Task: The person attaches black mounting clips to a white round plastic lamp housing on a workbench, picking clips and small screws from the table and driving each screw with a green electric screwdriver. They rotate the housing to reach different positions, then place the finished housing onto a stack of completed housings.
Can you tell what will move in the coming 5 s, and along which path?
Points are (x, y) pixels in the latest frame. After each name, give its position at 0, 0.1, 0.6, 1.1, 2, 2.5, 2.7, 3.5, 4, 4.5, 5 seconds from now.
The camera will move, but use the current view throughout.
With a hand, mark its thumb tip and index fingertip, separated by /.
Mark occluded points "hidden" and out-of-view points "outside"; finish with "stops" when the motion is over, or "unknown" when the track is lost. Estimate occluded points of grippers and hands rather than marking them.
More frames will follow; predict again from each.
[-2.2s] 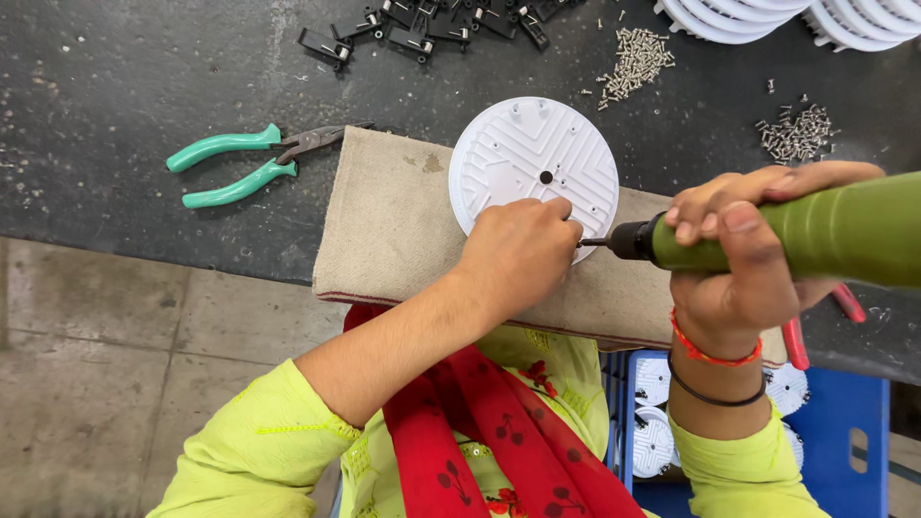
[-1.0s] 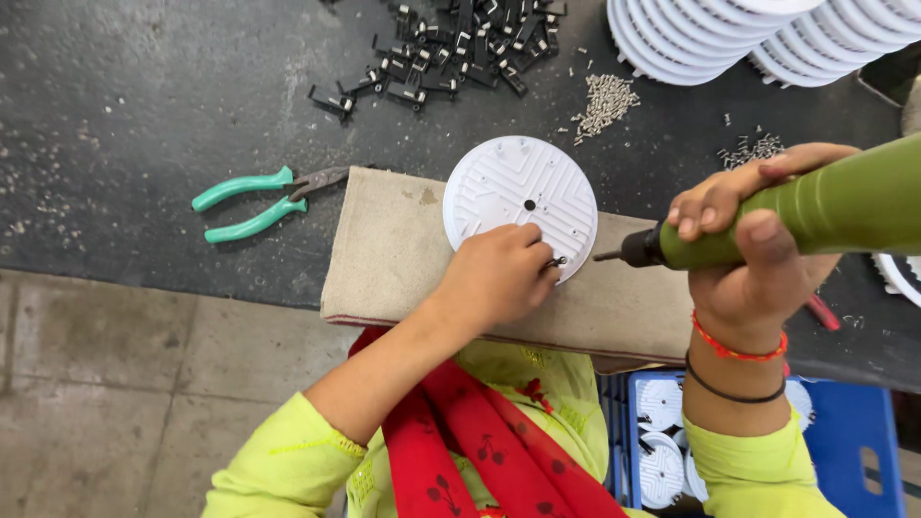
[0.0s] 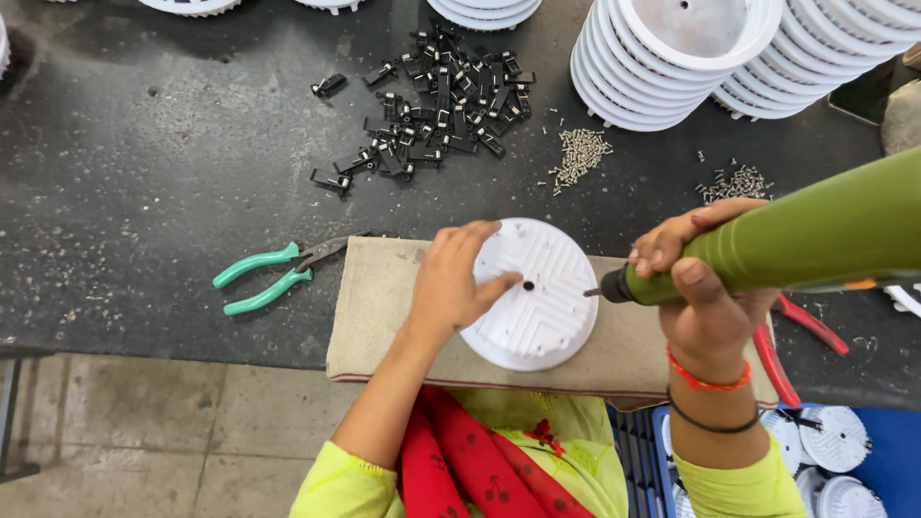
green electric screwdriver: (784, 242) (762, 223) (667, 141) (647, 134) (751, 161) (758, 175) (768, 179) (776, 177) (775, 156) (841, 135) (841, 135)
left hand: (515, 278)/(495, 224) (518, 291)/(504, 232) (522, 294)/(505, 241) (520, 290)/(504, 234) (550, 199)/(549, 202) (507, 252)/(518, 247) (506, 252)/(511, 244) (510, 261)/(510, 257) (468, 202)/(475, 192) (458, 212)/(469, 196) (461, 203)/(471, 186)
right hand: (687, 263)/(703, 229) (673, 245)/(686, 213) (587, 181)/(612, 168) (575, 178)/(598, 165) (716, 169)/(743, 166) (693, 200)/(715, 185) (683, 210)/(707, 194) (658, 220)/(685, 203) (679, 214)/(703, 182) (522, 221)/(512, 213) (493, 218)/(481, 213)

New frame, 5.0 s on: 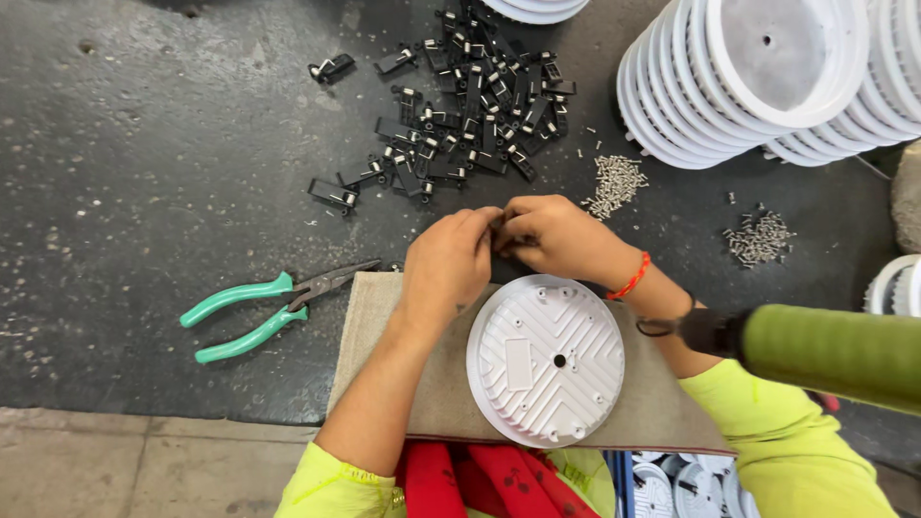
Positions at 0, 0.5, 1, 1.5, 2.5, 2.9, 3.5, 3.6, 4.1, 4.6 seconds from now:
white round lamp housing: (545, 361) (545, 361) (553, 369) (565, 327) stops
black mounting clip: hidden hidden (465, 173) (525, 369) (540, 386) (560, 368) (582, 392) (581, 415) (581, 422) (561, 381)
left hand: (483, 231)/(495, 212) (469, 212)/(473, 196) (467, 195)/(474, 164) (530, 381)/(529, 358) (532, 400)/(529, 392) (534, 369)/(535, 362) (552, 383)/(547, 384) (580, 430)/(578, 423) (570, 432)/(546, 422) (555, 375)/(552, 343)
right hand: (516, 249)/(503, 242) (625, 242)/(623, 232) (538, 450)/(555, 375) (549, 373)/(540, 357) (557, 385)/(549, 373) (566, 384)/(547, 378) (591, 407)/(578, 415) (584, 429)/(572, 431) (580, 428)/(572, 421) (539, 395)/(559, 385)

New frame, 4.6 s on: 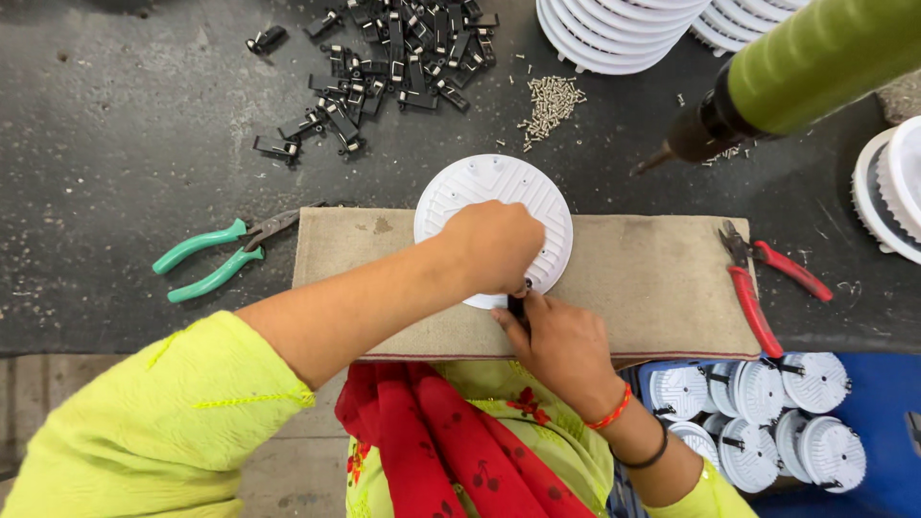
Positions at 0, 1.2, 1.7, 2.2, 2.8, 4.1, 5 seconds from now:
white round lamp housing: (492, 230) (492, 230) (492, 230) (492, 230) (492, 230) (464, 209) (477, 215)
green electric screwdriver: (813, 65) (813, 65) (813, 65) (813, 65) (813, 65) (650, 226) (761, 189)
black mounting clip: (520, 299) (522, 281) (523, 278) (528, 272) (529, 272) hidden (515, 274)
left hand: (511, 293)/(506, 263) (523, 279)/(510, 278) (525, 280)/(510, 278) (528, 279)/(511, 276) (527, 277)/(511, 278) (523, 279)/(510, 281) (511, 284)/(494, 242)
right hand: (498, 315)/(522, 307) (691, 74)/(698, 61) (659, 151)/(653, 137) (548, 267)/(540, 253) (586, 260)/(577, 233) (603, 227)/(633, 208) (669, 224)/(686, 180)

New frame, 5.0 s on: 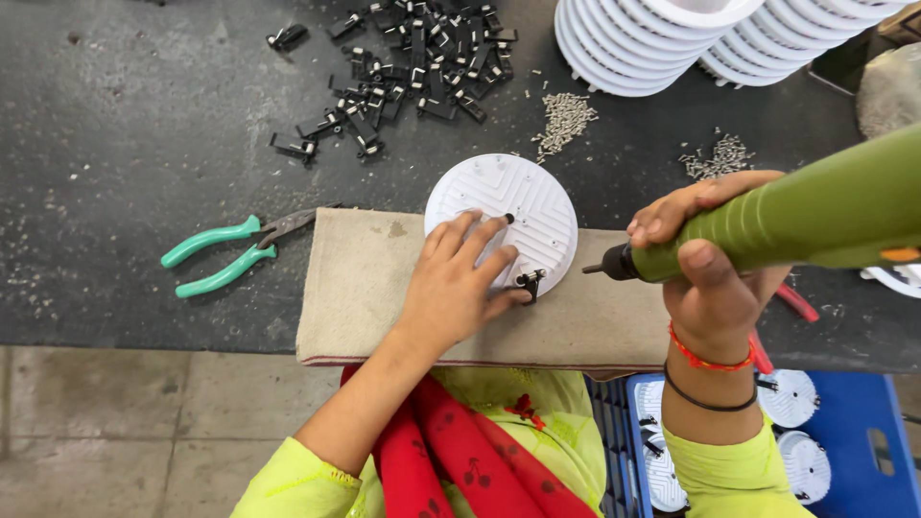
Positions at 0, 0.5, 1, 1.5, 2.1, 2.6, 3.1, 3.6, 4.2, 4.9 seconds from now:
green electric screwdriver: (792, 223) (805, 52) (805, 52) (805, 52) (805, 52) (769, 232) (724, 221) (715, 227) (723, 197) (748, 240)
black mounting clip: (528, 285) (543, 272) (547, 266) (545, 270) (545, 266) (547, 265) (547, 264) (548, 265) (547, 267) (537, 283)
left hand: (523, 294)/(510, 253) (535, 288)/(535, 256) (536, 277)/(537, 250) (500, 249)/(498, 225) (515, 256)/(507, 228) (555, 280)/(518, 217) (552, 282)/(517, 217) (551, 282)/(519, 217) (557, 287)/(536, 224) (545, 294)/(542, 248)
right hand: (697, 249)/(709, 207) (757, 90)/(742, 84) (669, 128)/(686, 102) (556, 276)/(551, 264) (604, 231)/(596, 201) (738, 215)/(757, 188) (623, 213)/(641, 209) (594, 229)/(617, 219) (607, 218)/(627, 202) (632, 238)/(652, 229)

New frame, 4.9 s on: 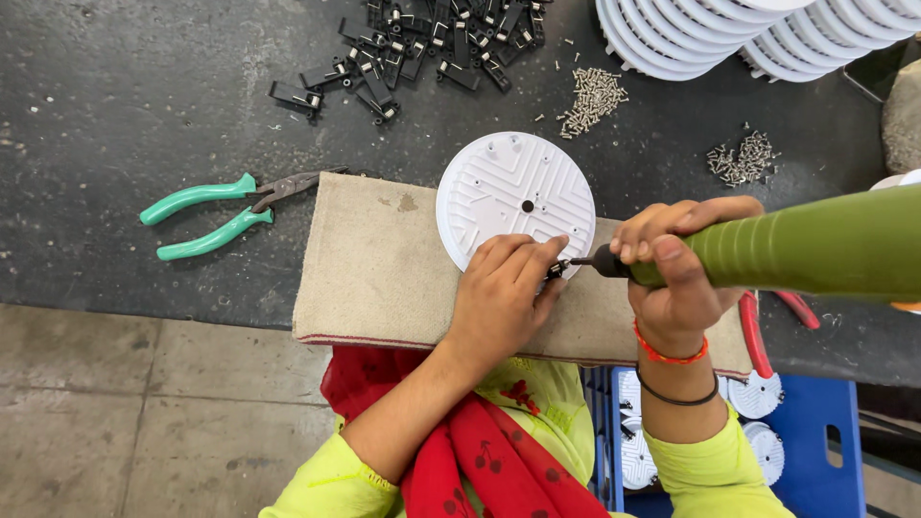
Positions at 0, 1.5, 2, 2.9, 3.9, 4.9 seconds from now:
white round lamp housing: (515, 210) (509, 202) (517, 220) (526, 253) (615, 378) (557, 407)
green electric screwdriver: (792, 248) (750, 257) (834, 215) (881, 267) outside outside
black mounting clip: (554, 272) (552, 261) (557, 282) (532, 324) (545, 388) (581, 491)
left hand: (560, 284)/(564, 235) (557, 285)/(564, 241) (561, 284)/(554, 256) (527, 332)/(516, 299) (512, 339)/(497, 282) (551, 407)/(607, 406)
right hand: (670, 235)/(691, 227) (667, 253)/(691, 234) (751, 271)/(729, 178) outside/(825, 233) (897, 268)/(871, 208) (585, 410)/(587, 384)

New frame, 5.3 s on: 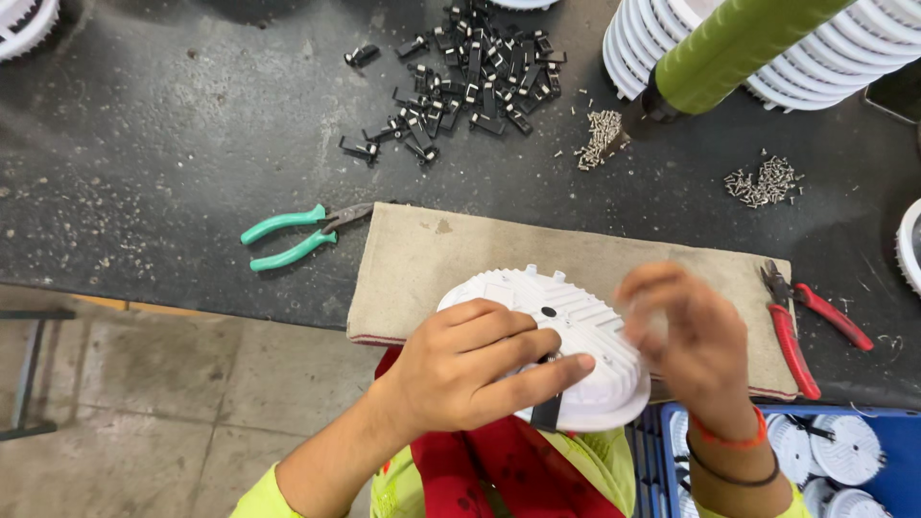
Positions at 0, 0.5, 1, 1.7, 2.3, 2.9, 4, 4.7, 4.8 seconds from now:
white round lamp housing: (544, 350) (560, 254) (538, 242) (536, 241) (536, 238) (534, 228) stops
green electric screwdriver: (734, 43) (734, 43) (863, 197) (720, 233) (711, 216) (726, 222) outside stops
black mounting clip: (547, 400) (506, 204) (533, 176) (536, 177) (535, 175) (523, 164) stops
left hand: (543, 369)/(586, 361) (436, 256)/(419, 221) (523, 263)/(515, 214) (508, 211)/(498, 185) (561, 307)/(551, 225) (406, 152)/(409, 137) (418, 181)/(410, 172) (500, 309)/(503, 294) (503, 319)/(506, 303)
right hand: (630, 327)/(628, 305) (601, 290)/(586, 268) (905, 262)/outside (674, 261)/(697, 239) (655, 239)/(674, 227) (635, 234)/(659, 218) (603, 273)/(617, 256) (556, 316)/(554, 303) (555, 321)/(552, 310)

